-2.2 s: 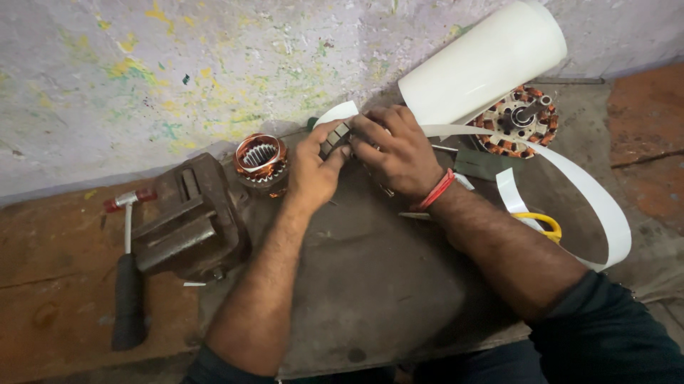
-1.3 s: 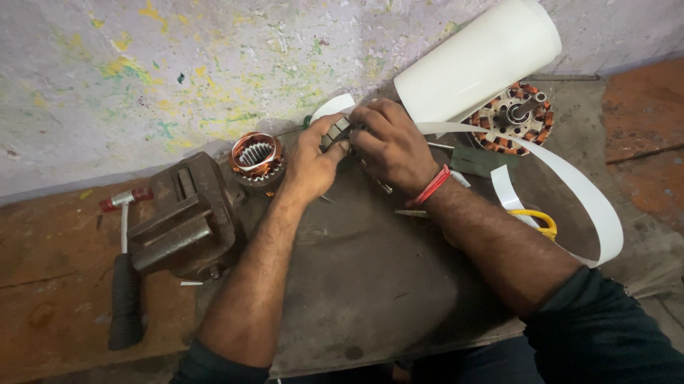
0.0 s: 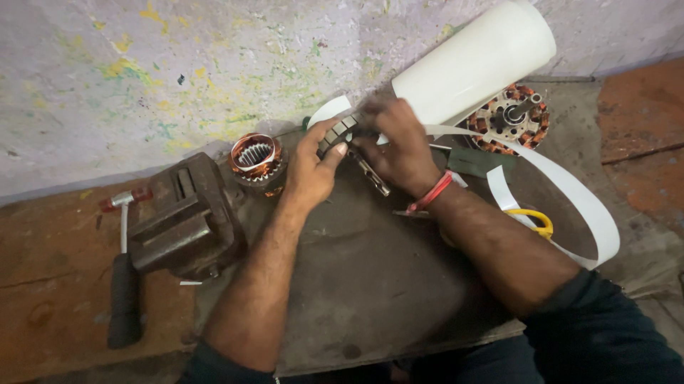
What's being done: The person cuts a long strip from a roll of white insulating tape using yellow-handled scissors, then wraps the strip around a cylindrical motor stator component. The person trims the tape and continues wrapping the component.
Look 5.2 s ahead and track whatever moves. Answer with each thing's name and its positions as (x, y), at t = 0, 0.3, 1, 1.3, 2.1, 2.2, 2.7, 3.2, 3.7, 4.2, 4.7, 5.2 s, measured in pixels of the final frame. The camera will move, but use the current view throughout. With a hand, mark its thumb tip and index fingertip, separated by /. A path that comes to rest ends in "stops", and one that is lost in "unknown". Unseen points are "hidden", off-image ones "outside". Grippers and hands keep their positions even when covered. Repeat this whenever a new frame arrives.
grey slotted stator core with metal shaft: (341, 135) (345, 137) (346, 141) (348, 140) (355, 170) stops
left hand: (344, 146)/(340, 119) (348, 150)/(340, 124) (350, 147)/(337, 134) (352, 148)/(339, 132) (346, 162)/(355, 156) stops
right hand: (361, 141)/(364, 120) (368, 130)/(365, 107) (368, 139)/(361, 117) (368, 137)/(363, 114) (365, 181)/(354, 136) (366, 179)/(356, 136) (365, 176)/(362, 135) (368, 177)/(360, 139) (371, 169)/(360, 134) (369, 170)/(363, 139) (373, 170)/(364, 138) (367, 171)/(369, 133)

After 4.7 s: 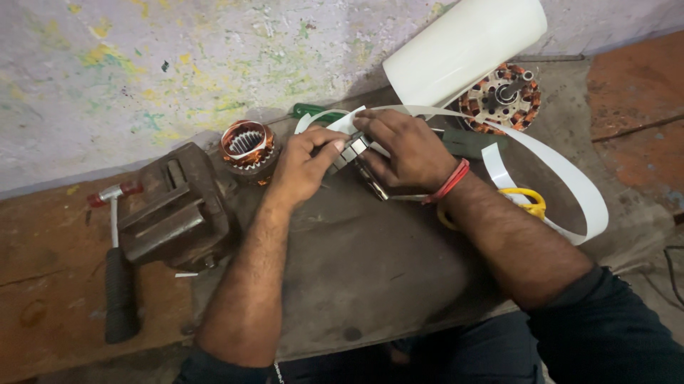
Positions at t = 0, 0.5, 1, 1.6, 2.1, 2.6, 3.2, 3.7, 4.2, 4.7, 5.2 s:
grey slotted stator core with metal shaft: (352, 153) (353, 153) (351, 159) (352, 157) (353, 156) (355, 154) (357, 155) (360, 156) (368, 159) stops
small white insulation piece: hidden hidden hidden hidden hidden hidden hidden (309, 98) (379, 130) (378, 126) (372, 140)
left hand: (340, 145)/(346, 140) (338, 147)/(346, 140) (342, 147)/(347, 143) (346, 144)/(346, 141) (349, 143)/(347, 140) (348, 140)/(342, 142) (345, 141)/(346, 146) (311, 103)/(311, 105) (366, 142)/(371, 131) (356, 138)/(356, 112) (361, 140)/(365, 126)
right hand: (368, 156)/(358, 123) (361, 157)/(363, 118) (362, 161)/(363, 130) (361, 161)/(360, 131) (367, 157)/(363, 129) (367, 158)/(364, 130) (367, 158)/(363, 129) (364, 160)/(364, 129) (398, 126)/(389, 111) (391, 129)/(393, 121) (384, 131)/(383, 132)

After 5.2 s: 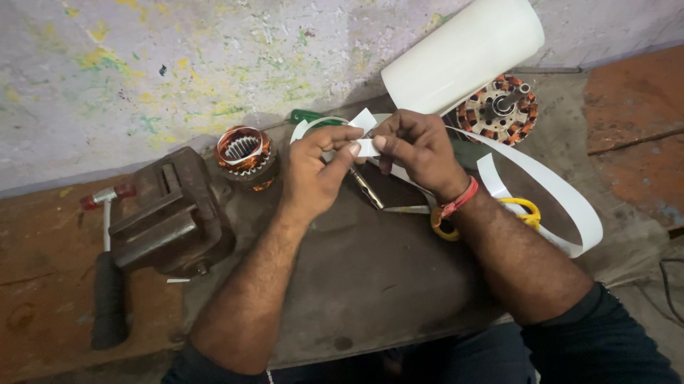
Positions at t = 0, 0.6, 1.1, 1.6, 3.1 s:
small white insulation piece: (367, 148) (367, 146) (358, 143) (362, 157) (347, 144)
long white insulating strip: (561, 186) (561, 186) (561, 186) (561, 186) (529, 197)
left hand: (356, 149)/(359, 134) (360, 152)/(356, 146) (358, 153)/(351, 149) (360, 153)/(361, 145) (347, 143)/(344, 136)
right hand: (378, 140)/(378, 141) (374, 149)/(373, 143) (369, 150)/(372, 145) (371, 158)/(371, 162) (434, 199)/(438, 191)

